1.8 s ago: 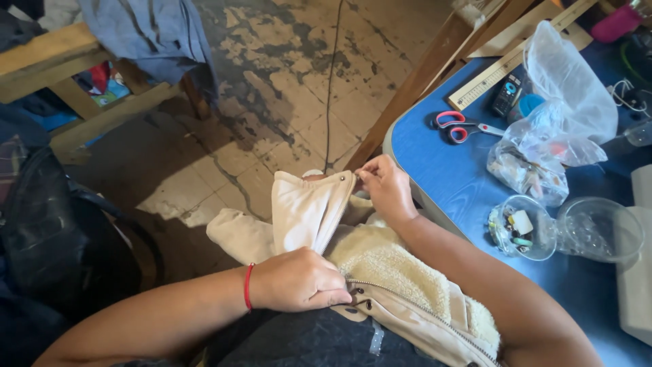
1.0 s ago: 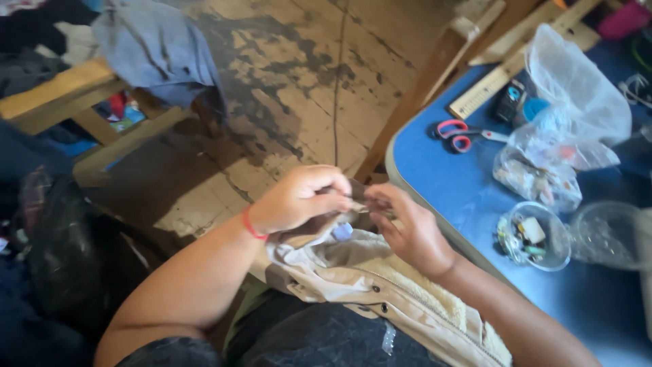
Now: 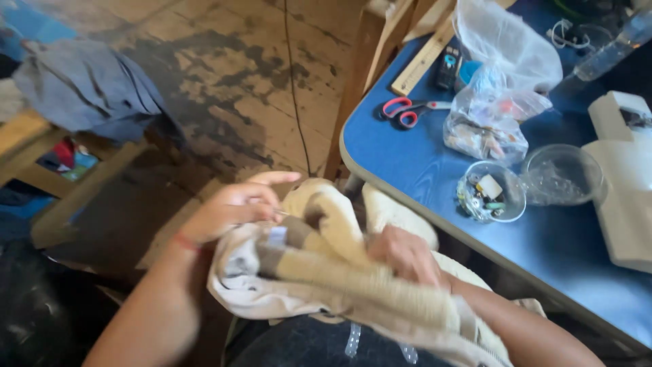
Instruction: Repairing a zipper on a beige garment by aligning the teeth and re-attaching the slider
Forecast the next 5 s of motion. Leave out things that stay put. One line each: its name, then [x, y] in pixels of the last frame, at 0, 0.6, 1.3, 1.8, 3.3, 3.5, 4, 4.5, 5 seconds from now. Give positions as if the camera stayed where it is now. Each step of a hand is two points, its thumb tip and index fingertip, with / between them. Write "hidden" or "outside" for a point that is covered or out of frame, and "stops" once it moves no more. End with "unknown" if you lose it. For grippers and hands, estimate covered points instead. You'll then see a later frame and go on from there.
beige fleece-lined jacket: [341, 267] [322, 245] [288, 251] [244, 309] [232, 179] [267, 191] [265, 219] [303, 230] [359, 218]
metal zipper slider: hidden hidden hidden [179, 188] hidden hidden [334, 265] [388, 320] [443, 295]
left hand: [276, 213]/[278, 220] outside/[320, 363] outside [157, 211]/[150, 182] outside [37, 196]/[43, 200] [322, 274]/[317, 263] [380, 324]/[372, 315] [435, 296]/[431, 281]
right hand: [375, 264]/[362, 249] [340, 175]/[308, 85] [296, 202]/[290, 197] unknown

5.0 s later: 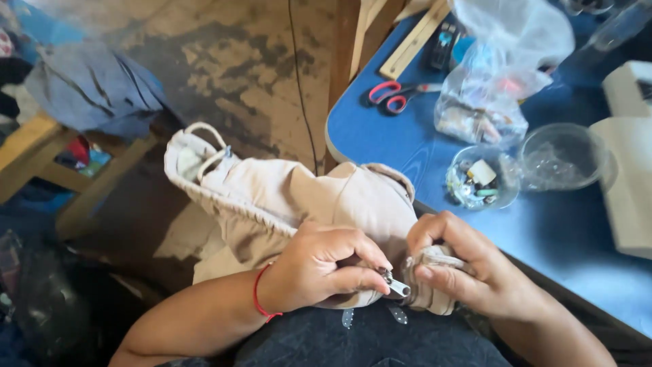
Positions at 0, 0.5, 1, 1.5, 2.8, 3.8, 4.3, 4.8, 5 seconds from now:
beige fleece-lined jacket: [316, 209] [295, 200] [296, 195] [298, 195] [303, 189] [305, 188] [307, 187] [304, 189] [302, 189]
metal zipper slider: [396, 286] [363, 255] [361, 254] [364, 256] [360, 244] stops
left hand: [388, 287]/[386, 271] [363, 249]/[366, 240] [357, 254]/[352, 244] [359, 252]/[355, 244] [358, 247]/[346, 241] [360, 249]/[350, 241] stops
right hand: [422, 268]/[416, 257] [388, 266]/[389, 243] [375, 259]/[374, 244] [373, 263]/[377, 235] [371, 257]/[366, 247] [371, 258]/[376, 240] [372, 259]/[382, 238] [370, 262]/[379, 243] [369, 262]/[377, 242]

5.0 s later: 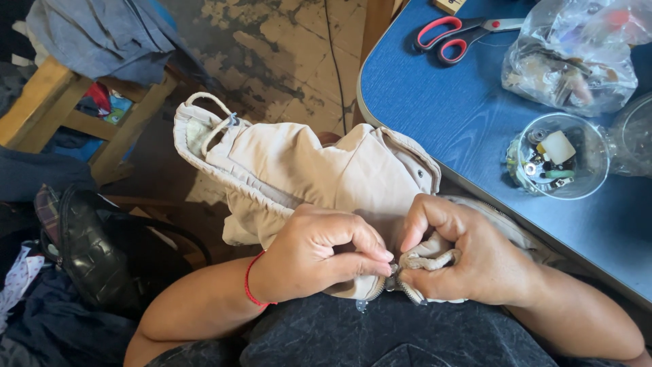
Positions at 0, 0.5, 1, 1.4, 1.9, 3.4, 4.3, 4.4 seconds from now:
right hand: [400, 274]/[411, 252] [397, 275]/[407, 251] [410, 272]/[399, 254] [397, 272]/[401, 257] [393, 270]/[400, 269] [394, 271]/[396, 265] [403, 268]/[396, 264] [396, 286]/[401, 268]

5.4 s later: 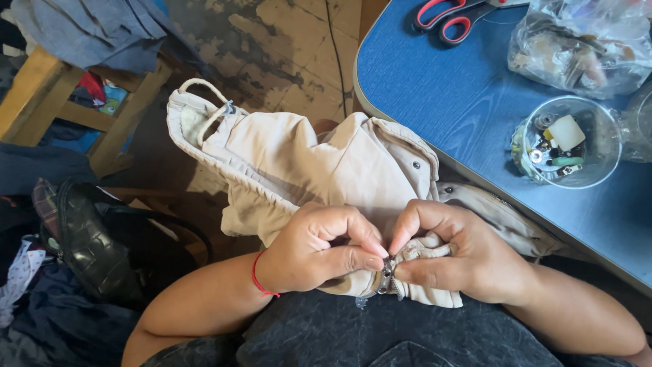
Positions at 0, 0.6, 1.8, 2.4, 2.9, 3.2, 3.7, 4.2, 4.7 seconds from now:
left hand: [380, 259]/[378, 253] [381, 270]/[375, 260] [381, 271]/[377, 255] [383, 267]/[375, 255] [383, 271]/[368, 266] [379, 270]/[368, 261] [386, 277]/[371, 268] [376, 277]/[371, 263] [378, 272]/[366, 260]
right hand: [394, 272]/[396, 254] [400, 276]/[401, 252] [398, 274]/[405, 252] [398, 274]/[408, 254] [400, 275]/[406, 247] [400, 271]/[404, 249] [399, 277]/[410, 256] [397, 278]/[400, 253] [395, 275]/[405, 246]

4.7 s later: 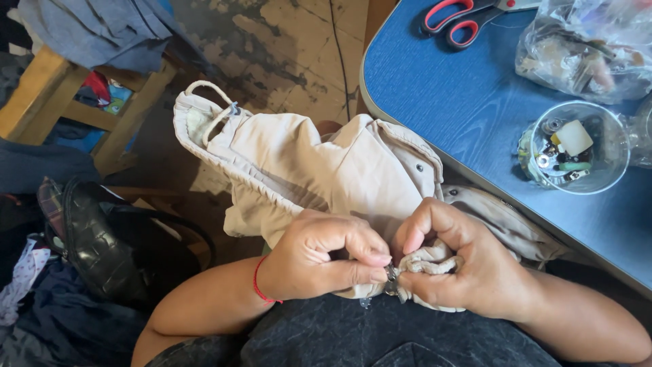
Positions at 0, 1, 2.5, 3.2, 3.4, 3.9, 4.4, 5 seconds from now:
beige fleece-lined jacket: [321, 178] [270, 200] [209, 354] outside outside [406, 321] [415, 276] [430, 256]
metal zipper slider: [392, 276] [373, 236] hidden [534, 327] outside [505, 300] [519, 275] [536, 306]
left hand: [384, 278]/[372, 265] [366, 241]/[358, 237] unknown
right hand: [401, 280]/[411, 251] [379, 264]/[380, 246] [439, 327]/[403, 296] [589, 317]/[575, 334] outside [530, 303]/[515, 300] [536, 273]/[525, 272] [567, 314]/[541, 304]

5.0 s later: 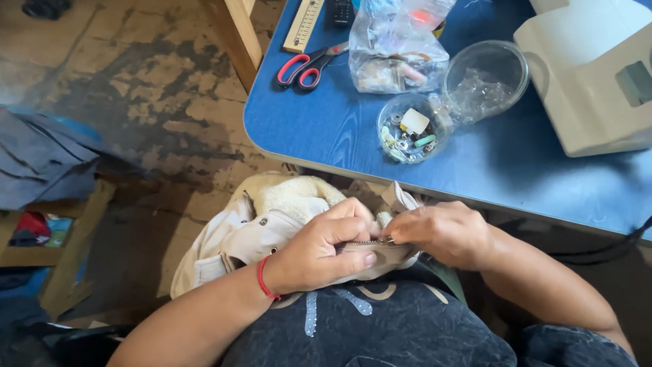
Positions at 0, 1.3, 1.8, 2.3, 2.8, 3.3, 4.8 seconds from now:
beige fleece-lined jacket: [285, 229] [289, 219] [315, 240] [401, 255] [330, 244] [355, 183] [355, 183]
metal zipper slider: [387, 240] hidden hidden hidden hidden hidden [424, 111]
left hand: [378, 259]/[364, 255] [317, 261]/[344, 255] [286, 219]/[301, 207] [299, 221]/[307, 206] [235, 224]/[231, 225] [329, 155]/[335, 143] [421, 119]/[416, 99]
right hand: [406, 235]/[392, 237] [440, 137]/[438, 125] [389, 274]/[373, 240] unknown

